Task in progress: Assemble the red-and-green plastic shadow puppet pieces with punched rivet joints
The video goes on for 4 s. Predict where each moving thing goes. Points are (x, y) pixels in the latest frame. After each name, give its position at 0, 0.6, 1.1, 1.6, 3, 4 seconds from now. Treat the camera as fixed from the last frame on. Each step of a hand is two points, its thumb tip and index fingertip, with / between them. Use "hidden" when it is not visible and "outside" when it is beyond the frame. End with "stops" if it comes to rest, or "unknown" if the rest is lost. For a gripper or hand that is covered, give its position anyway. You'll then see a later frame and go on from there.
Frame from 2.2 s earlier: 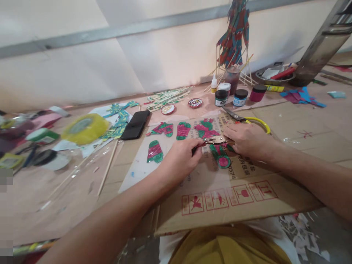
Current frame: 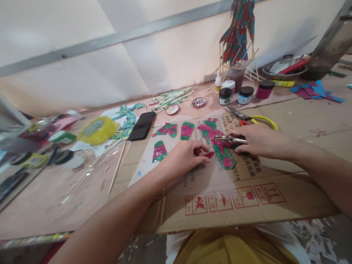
metal hole punch pliers: (229, 140) (230, 129) (222, 128) (224, 131) (224, 136) (226, 139)
red-and-green puppet limb piece: (203, 157) (203, 164) stops
red-and-green puppet limb piece with white back: (217, 150) (215, 147) (207, 145) (198, 139) (199, 143) (200, 146)
left hand: (207, 161)/(210, 157) (217, 148)/(215, 146) (208, 137)/(210, 139) (201, 140)/(209, 135) (200, 143)/(210, 140) (203, 147)/(211, 145)
right hand: (235, 146)/(231, 141) (231, 142)/(226, 124) (220, 136)/(225, 126) (230, 135)/(235, 133) (230, 135)/(226, 135) (234, 138)/(230, 141)

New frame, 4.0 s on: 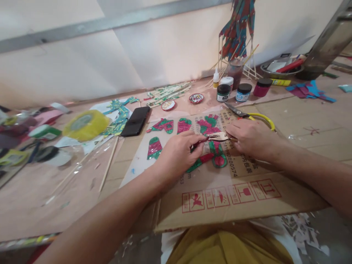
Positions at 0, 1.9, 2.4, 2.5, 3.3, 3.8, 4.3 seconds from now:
metal hole punch pliers: (223, 136) (220, 117) (220, 114) (222, 114) (225, 113) (226, 118) (223, 120)
red-and-green puppet limb piece with white back: (198, 143) hidden (199, 85) (203, 86) (206, 86) (197, 104) (186, 112)
left hand: (201, 144)/(208, 141) (241, 118)/(235, 123) (243, 99)/(242, 114) (246, 102)/(241, 115) (253, 105)/(247, 113) (218, 110)/(217, 112) (207, 109)/(200, 109)

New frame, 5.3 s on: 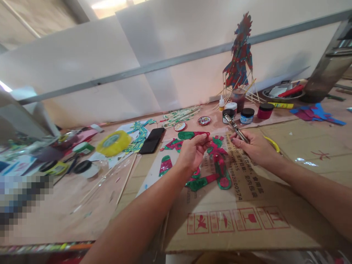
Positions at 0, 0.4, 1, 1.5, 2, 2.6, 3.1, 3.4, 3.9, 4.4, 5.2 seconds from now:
metal hole punch pliers: (236, 129) (238, 128) (231, 142) (230, 141) (228, 133) (238, 126) (238, 126) (240, 124) (231, 136) (229, 138) (226, 142)
red-and-green puppet limb piece with white back: (193, 136) (227, 170) (235, 176) stops
large red-and-green puppet body piece: (217, 152) (217, 152) (217, 152) (220, 151) (223, 153) (219, 145) (220, 146) (220, 139) (204, 131) (203, 129) (206, 127)
left hand: (207, 135)/(207, 136) (235, 190)/(230, 191) (215, 151)/(211, 149) (215, 157)/(214, 147) (225, 159)/(218, 153) (218, 154)/(217, 146) (222, 158)/(216, 148) (219, 148)/(216, 145) (207, 134)/(206, 134) (214, 137)/(205, 135) (213, 140)/(211, 138)
right hand: (231, 139)/(233, 143) (234, 137)/(234, 139) (228, 150)/(235, 156) (228, 150)/(233, 154) (228, 144)/(227, 145) (232, 135)/(233, 139) (233, 135)/(233, 138) (235, 135)/(235, 135) (231, 144)/(231, 147) (231, 147)/(230, 148) (227, 151)/(233, 157)

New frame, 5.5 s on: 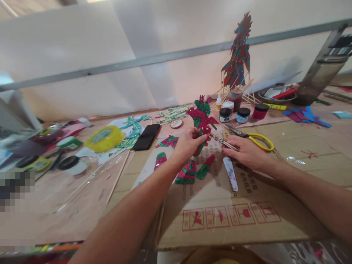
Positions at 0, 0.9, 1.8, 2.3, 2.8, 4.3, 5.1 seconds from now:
large red-and-green puppet body piece: (203, 125) (204, 126) (205, 123) (205, 123) (207, 124) (209, 120) (204, 129)
left hand: (210, 137)/(206, 138) (205, 141)/(200, 140) (202, 138)/(205, 140) (207, 136)/(208, 136) (209, 138)/(210, 143) (213, 134)/(216, 139) (210, 138)/(211, 144)
right hand: (222, 150)/(228, 155) (221, 152)/(226, 157) (221, 153)/(223, 157) (221, 151)/(227, 156) (221, 149)/(228, 156) (227, 143)/(233, 152) (226, 147)/(231, 150)

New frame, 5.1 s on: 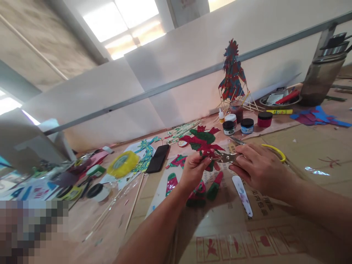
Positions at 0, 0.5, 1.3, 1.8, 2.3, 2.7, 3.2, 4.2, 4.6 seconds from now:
large red-and-green puppet body piece: (207, 147) (205, 150) (209, 147) (209, 146) (210, 146) (214, 145) (213, 146) (213, 143) (207, 140)
left hand: (213, 157)/(217, 162) (212, 159)/(215, 161) (214, 159)/(217, 160) (216, 159)/(218, 157) (216, 160)/(221, 160) (218, 160)/(223, 163) (217, 160)/(223, 162) (220, 157)/(221, 157) (215, 154)/(212, 149)
right hand: (231, 165)/(237, 166) (230, 165)/(236, 164) (230, 166)/(236, 166) (231, 165)/(231, 156) (231, 164)/(233, 161) (232, 160)/(231, 162) (232, 160)/(235, 162) (234, 157)/(229, 155) (235, 156)/(229, 156)

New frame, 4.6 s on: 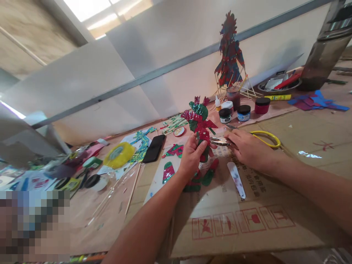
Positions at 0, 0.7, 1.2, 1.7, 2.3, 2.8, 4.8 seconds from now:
metal hole punch pliers: (223, 142) (222, 138) (227, 136) (231, 132) (242, 121) (221, 143) (222, 139)
large red-and-green puppet body piece: (202, 128) (200, 130) (204, 134) (202, 135) (201, 136) (191, 126) (203, 126)
left hand: (209, 141)/(207, 137) (209, 137)/(204, 139) (199, 134)/(196, 138) (206, 138)/(201, 137) (203, 136)/(200, 139) (193, 125)/(190, 131) (204, 130)/(203, 131)
right hand: (230, 144)/(225, 143) (215, 152)/(214, 145) (227, 151)/(220, 147) (231, 147)/(225, 144) (235, 129)/(234, 128) (217, 154)/(215, 156) (216, 152)/(217, 151)

